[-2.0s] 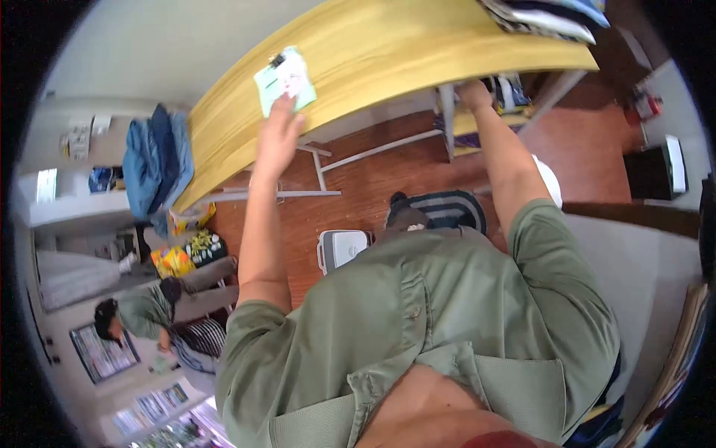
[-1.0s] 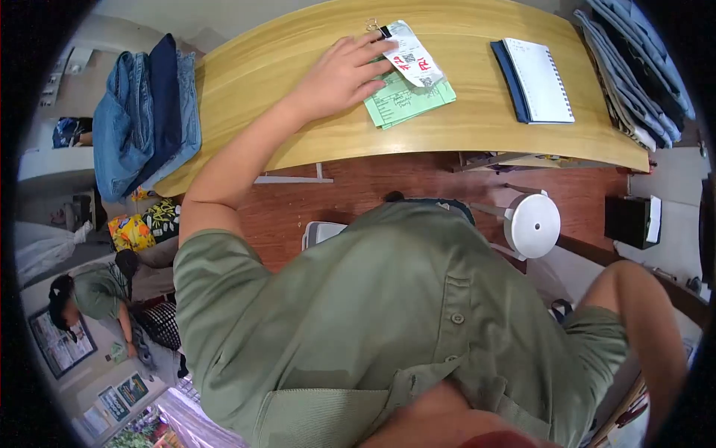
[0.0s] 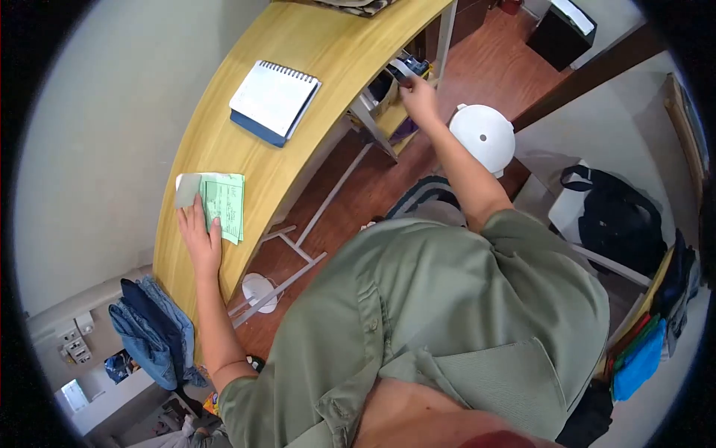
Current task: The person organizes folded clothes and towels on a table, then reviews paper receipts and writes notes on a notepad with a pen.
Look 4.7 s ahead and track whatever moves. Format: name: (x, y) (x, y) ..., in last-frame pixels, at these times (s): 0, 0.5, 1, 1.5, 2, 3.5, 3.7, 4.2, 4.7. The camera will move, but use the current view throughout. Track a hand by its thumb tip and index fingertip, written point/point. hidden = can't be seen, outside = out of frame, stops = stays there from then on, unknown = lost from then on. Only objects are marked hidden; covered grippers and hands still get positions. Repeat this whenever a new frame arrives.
clear plastic pen: hidden hidden hidden hidden hidden (183, 172) (181, 203) (203, 177) (174, 171)
left hand: (213, 220)/(199, 198) (214, 219)/(200, 196) (213, 219)/(198, 196) (214, 217)/(197, 196) (215, 217)/(189, 199) stops
right hand: (402, 86)/(402, 82) (352, 75)/(354, 65) (340, 69)/(355, 74) (349, 57)/(355, 54) (377, 61)/(381, 56) (171, 168)/(176, 172) (175, 205)/(178, 209) (200, 196)/(206, 195) (153, 159)/(150, 156)

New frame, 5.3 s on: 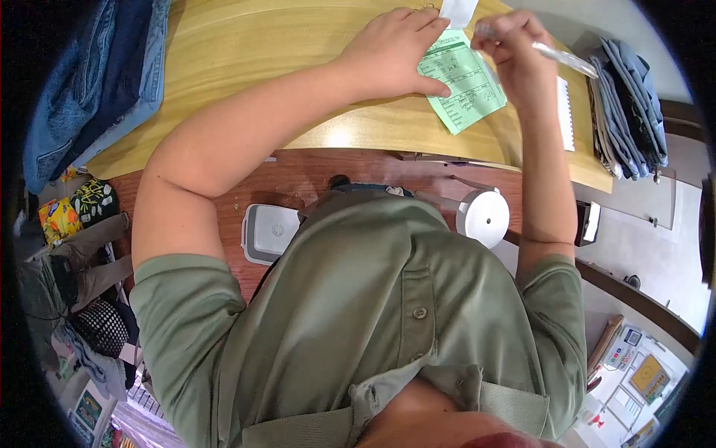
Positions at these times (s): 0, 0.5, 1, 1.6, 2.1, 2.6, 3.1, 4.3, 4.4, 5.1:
clear plastic pen: (537, 50) (518, 68) (504, 73) (524, 73) (514, 73) (519, 77) (512, 85) stops
right hand: (497, 25)/(498, 28) (476, 47)/(487, 58) (455, 55)/(465, 63) (475, 41)/(486, 49) (461, 51)/(473, 61) (467, 53)/(480, 64) (463, 65)/(479, 79) (470, 62)/(481, 74) stops

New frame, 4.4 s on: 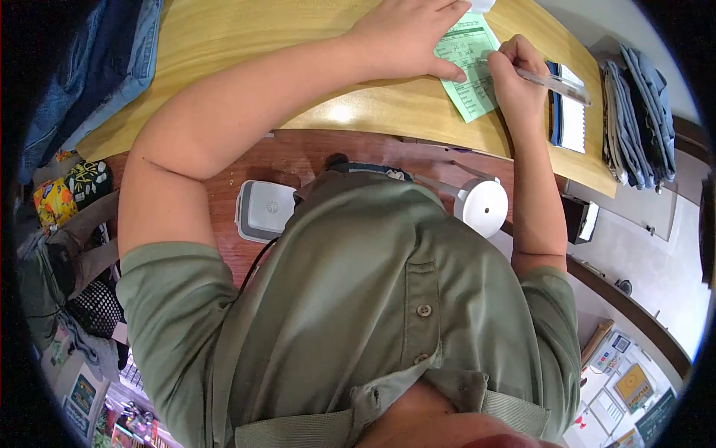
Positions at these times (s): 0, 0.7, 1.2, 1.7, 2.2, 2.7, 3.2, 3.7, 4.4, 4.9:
binder-clipped stack of green and white receipts: (470, 66) (470, 66) (470, 67) (471, 66) (470, 64) (456, 61) (487, 69) (465, 36) stops
spiral notepad with blue cover: (568, 111) (568, 111) (568, 111) (568, 111) (565, 104) (551, 113) stops
clear plastic pen: (535, 80) (536, 80) (535, 78) (547, 80) (573, 150) (566, 161) (570, 168) (599, 128) (594, 117) (592, 116)
left hand: (453, 67)/outside (452, 69)/outside (452, 68)/outside (452, 69)/outside (460, 67)/outside (443, 77)/outside (513, 89)/(522, 7) (527, 136)/(552, 97) stops
right hand: (492, 52)/(502, 66) (493, 52)/(501, 64) (490, 51)/(500, 65) (501, 49)/(507, 62) (551, 121)/(573, 107) (541, 142)/(564, 119) (552, 141)/(565, 119) (584, 98)/(579, 97) (578, 89)/(577, 86) (563, 89)/(571, 92)

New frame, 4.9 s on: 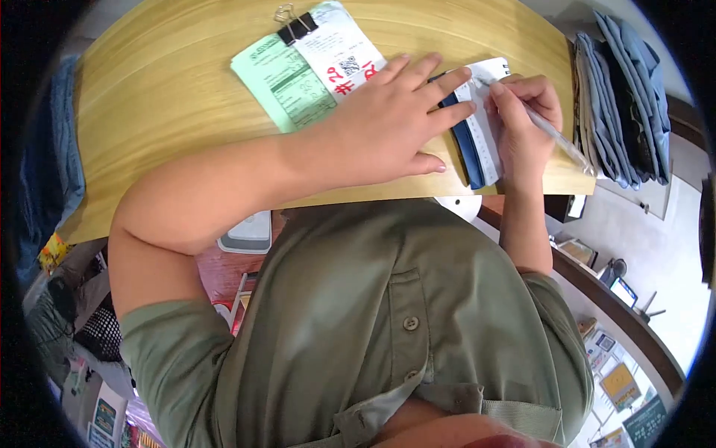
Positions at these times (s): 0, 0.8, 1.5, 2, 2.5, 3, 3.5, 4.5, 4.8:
clear plastic pen: (538, 123) (526, 140) (530, 135) (534, 133) (534, 133) (550, 119) (544, 127) stops
right hand: (493, 90)/(507, 90) (483, 93)/(493, 109) (487, 89)/(497, 106) (489, 89)/(500, 106) (495, 88)/(505, 106) (504, 86)/(512, 101) stops

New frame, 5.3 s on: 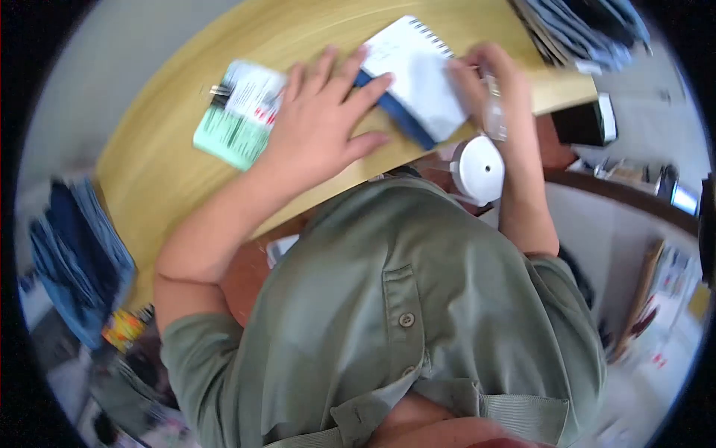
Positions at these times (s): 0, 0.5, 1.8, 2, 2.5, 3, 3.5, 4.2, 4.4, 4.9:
spiral notepad with blue cover: (412, 82) (546, 165) hidden hidden hidden hidden hidden hidden hidden hidden
clear plastic pen: (493, 103) (545, 200) hidden hidden hidden hidden hidden (294, 340) (354, 291) (306, 75)
white printed laundry card: hidden hidden hidden hidden hidden hidden hidden (246, 339) (252, 277) (249, 130)
left hand: (373, 132)/(388, 76) (399, 136)/(422, 66) (336, 387)/(339, 387) (342, 394)/(346, 397) (344, 392)/(345, 400) (345, 388)/(346, 398) (343, 396)/(347, 398) (239, 348)/(244, 343) (237, 284)/(244, 279) (258, 188)/(226, 171)
right hand: (456, 61)/(470, 60) (539, 168)/(547, 170) (359, 198)/(364, 187) (359, 194)/(365, 188) (345, 205)/(350, 202) (344, 207)/(347, 203) (350, 201)/(353, 196) (249, 332)/(243, 315) (273, 275)/(286, 251) (258, 81)/(268, 65)

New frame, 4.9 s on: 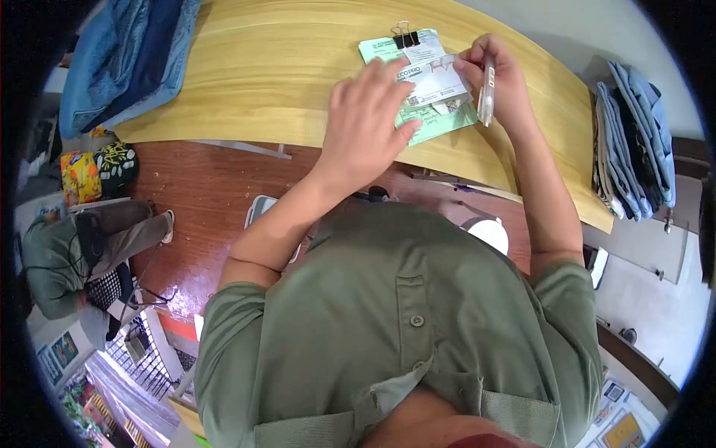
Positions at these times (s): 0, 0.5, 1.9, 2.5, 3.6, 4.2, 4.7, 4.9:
clear plastic pen: (487, 87) (492, 82) (484, 95) (491, 89) (493, 86) (477, 102) stops
left hand: (415, 118)/(401, 86) (423, 140)/(425, 102) (418, 142)/(424, 104) (419, 142)/(425, 104) (419, 142)/(424, 105) (419, 142)/(427, 102) (418, 141)/(421, 106) (417, 141)/(419, 107)
right hand: (456, 61)/(470, 60) (455, 55)/(447, 62) (440, 76)/(450, 86) (449, 71)/(458, 82) (457, 67)/(464, 80) (433, 81)/(446, 89) (433, 89)/(447, 101) (433, 85)/(445, 99)

